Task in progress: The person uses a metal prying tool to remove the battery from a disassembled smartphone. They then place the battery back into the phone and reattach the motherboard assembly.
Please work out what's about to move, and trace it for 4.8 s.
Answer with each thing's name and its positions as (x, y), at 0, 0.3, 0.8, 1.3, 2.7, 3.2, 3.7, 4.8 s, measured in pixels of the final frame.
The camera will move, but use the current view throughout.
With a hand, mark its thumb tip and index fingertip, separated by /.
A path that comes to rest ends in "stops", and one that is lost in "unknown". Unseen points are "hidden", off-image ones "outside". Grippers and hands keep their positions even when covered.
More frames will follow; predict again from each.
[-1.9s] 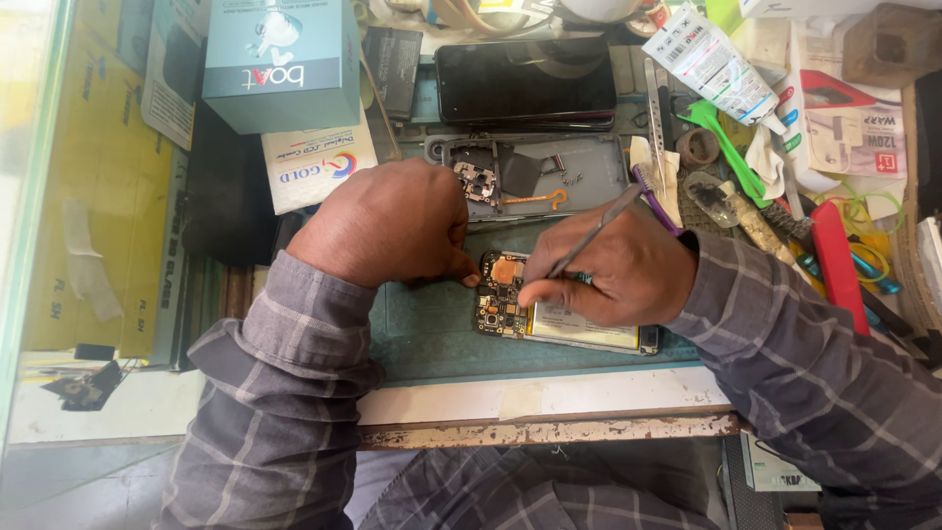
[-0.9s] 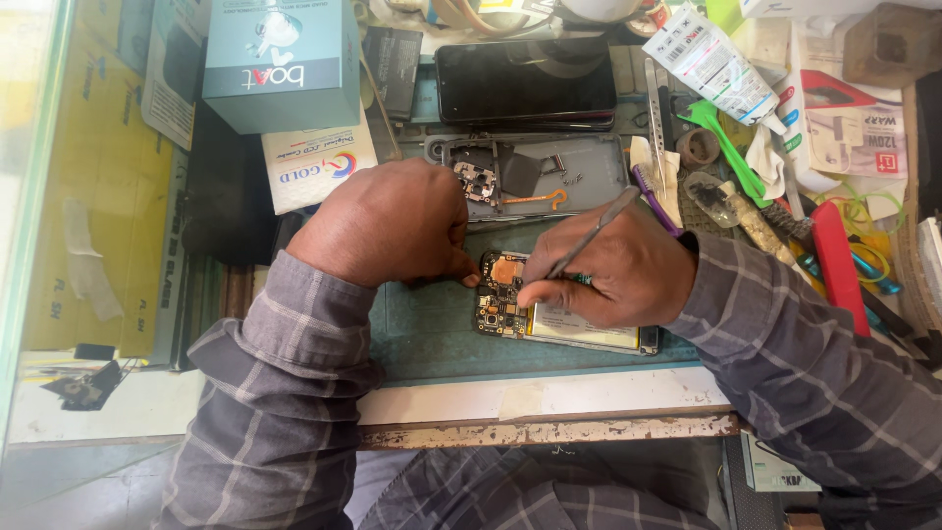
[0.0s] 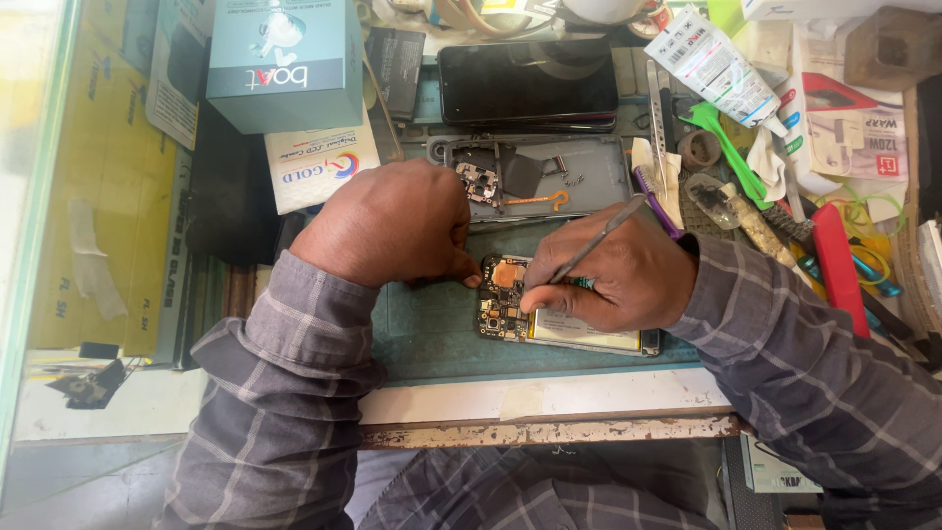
metal prying tool: (587, 247) (587, 251) (592, 257) (585, 266) (589, 259) (598, 227) (596, 262) (592, 278)
right hand: (529, 312)/(539, 295) (529, 315)/(536, 298) (532, 320)/(539, 300) (527, 325)/(535, 307) (532, 320)/(540, 303) (538, 306)/(537, 292) (535, 339)/(532, 324) (530, 346)/(529, 333)

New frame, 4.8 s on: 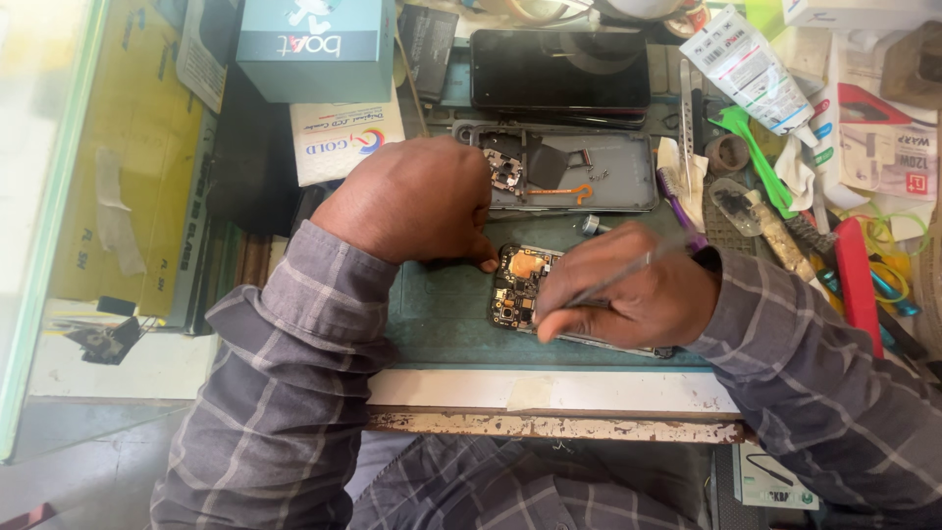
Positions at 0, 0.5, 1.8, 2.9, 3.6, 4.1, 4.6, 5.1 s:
metal prying tool: (618, 275) (614, 244) (611, 260) (611, 260) (718, 147) (664, 186) (707, 163) (703, 179)
right hand: (550, 339)/(550, 327) (556, 316)/(558, 303) (547, 329)/(552, 315) (546, 328)/(553, 313) (660, 191)/(660, 202) (624, 233)/(648, 238) (663, 247)/(667, 254) (674, 258)/(679, 259)

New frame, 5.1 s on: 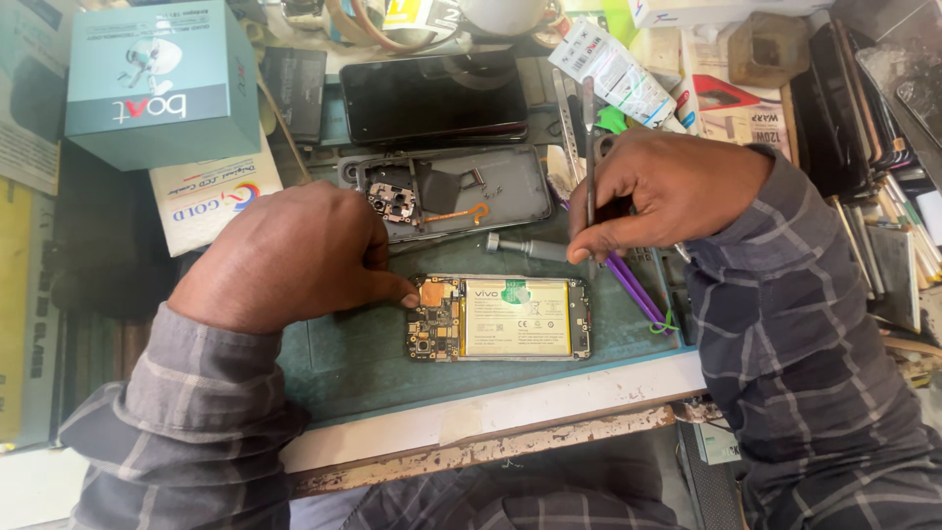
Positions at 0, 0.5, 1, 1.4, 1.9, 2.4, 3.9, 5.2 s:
metal prying tool: (590, 177) (581, 185) (583, 187) (595, 222) (567, 187) (604, 175) (574, 199) (575, 234)
opened smartphone with vivo battery: (497, 318) (497, 318) (497, 318) (497, 318) (456, 313) (448, 308) stops
left hand: (410, 289)/(373, 261) (412, 292)/(372, 267) (407, 297)/(367, 265) (403, 297)/(366, 268) (350, 286)/(349, 291) (389, 279)/(364, 258) (390, 287)/(362, 265) (389, 284)/(353, 262)
right hand: (577, 258)/(584, 256) (566, 254)/(573, 256) (570, 256)/(575, 262) (582, 272)/(586, 272) (552, 255)/(551, 260) (567, 256)/(552, 247) (545, 272)/(541, 261) (550, 280)/(530, 273)

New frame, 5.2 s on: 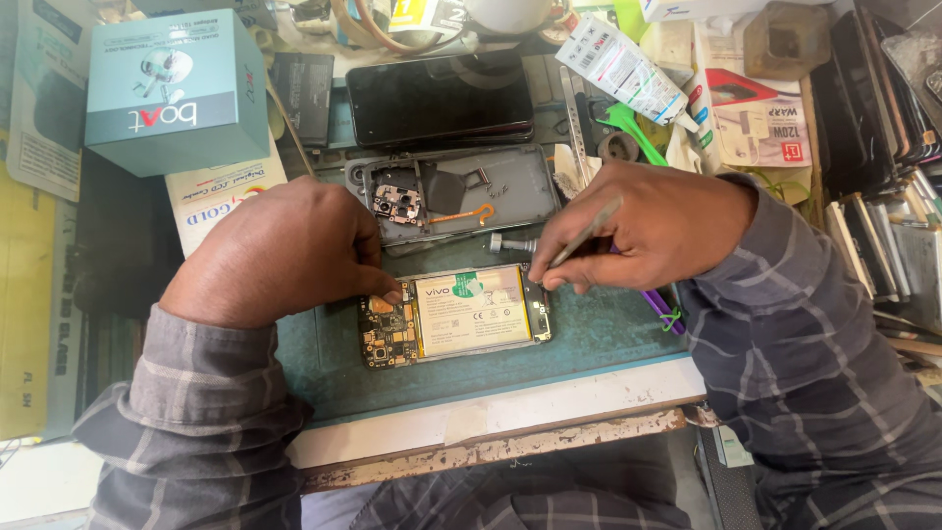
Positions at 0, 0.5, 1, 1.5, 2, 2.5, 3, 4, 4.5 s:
metal prying tool: (580, 238) (618, 210) (648, 205) (612, 185) (603, 198) (597, 205) (590, 203) (566, 207) (540, 173)
right hand: (555, 285)/(535, 278) (549, 275)/(591, 254) (564, 257)/(542, 236) (569, 261)/(565, 249) (560, 268)/(555, 253) (559, 277)/(554, 262) (557, 275)/(553, 271) (547, 270)/(550, 260) (528, 248)/(536, 247)

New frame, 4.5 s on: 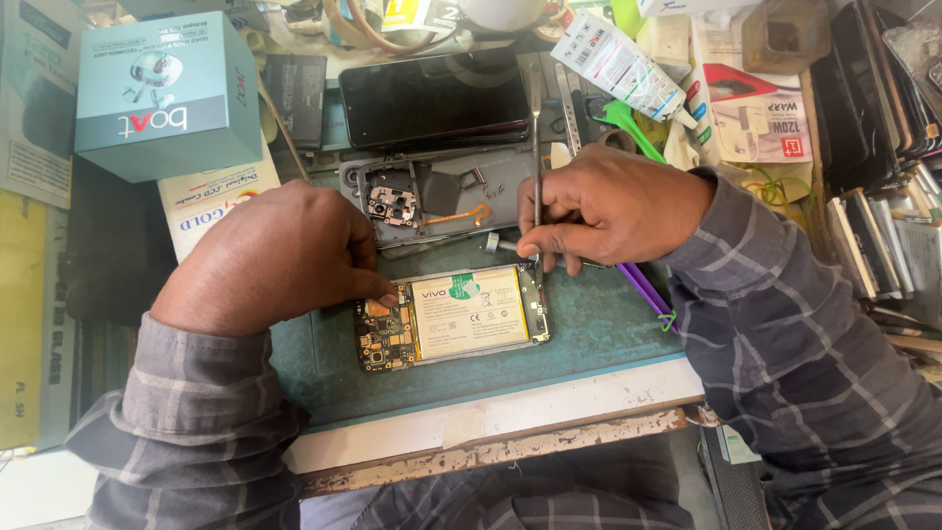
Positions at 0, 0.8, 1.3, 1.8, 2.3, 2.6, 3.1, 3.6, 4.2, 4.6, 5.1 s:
metal prying tool: (537, 171) (536, 170) (540, 170) (540, 171) (546, 160) (540, 166) (539, 171) (541, 168) (559, 196) (544, 242) (608, 160)
grey precision screwdriver: (505, 244) (505, 244) (505, 244) (505, 244) (505, 244) (505, 244) (505, 244) (505, 244) (505, 244) (516, 247) (605, 159)
right hand: (526, 248)/(534, 246) (526, 255)/(534, 248) (525, 244)/(536, 242) (527, 248)/(537, 243) (517, 237)/(529, 235) (513, 239)/(525, 234) (516, 245)/(531, 234) (518, 245)/(531, 234) (550, 205)/(543, 223) (540, 265)/(551, 234) (614, 183)/(634, 163)

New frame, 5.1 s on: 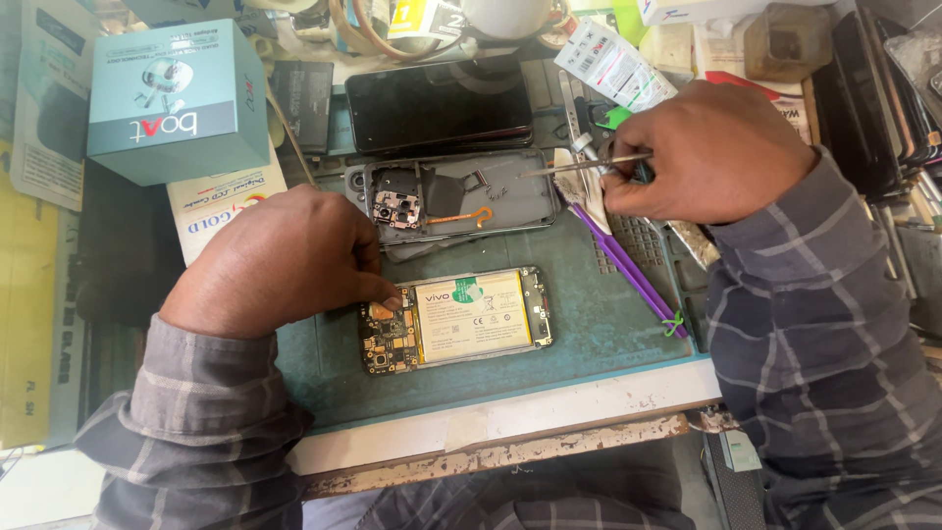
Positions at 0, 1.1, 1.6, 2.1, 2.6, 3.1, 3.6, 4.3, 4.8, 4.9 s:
metal prying tool: (611, 162) (563, 174) (549, 182) (535, 167) (538, 167) (535, 174) stops
right hand: (617, 185)/(638, 165) (535, 213)/(545, 205) (523, 240)/(535, 236) (514, 242)/(533, 227) (515, 247)/(534, 229) (512, 252)/(532, 231) (511, 255)/(534, 233) (512, 264)/(535, 240) stops

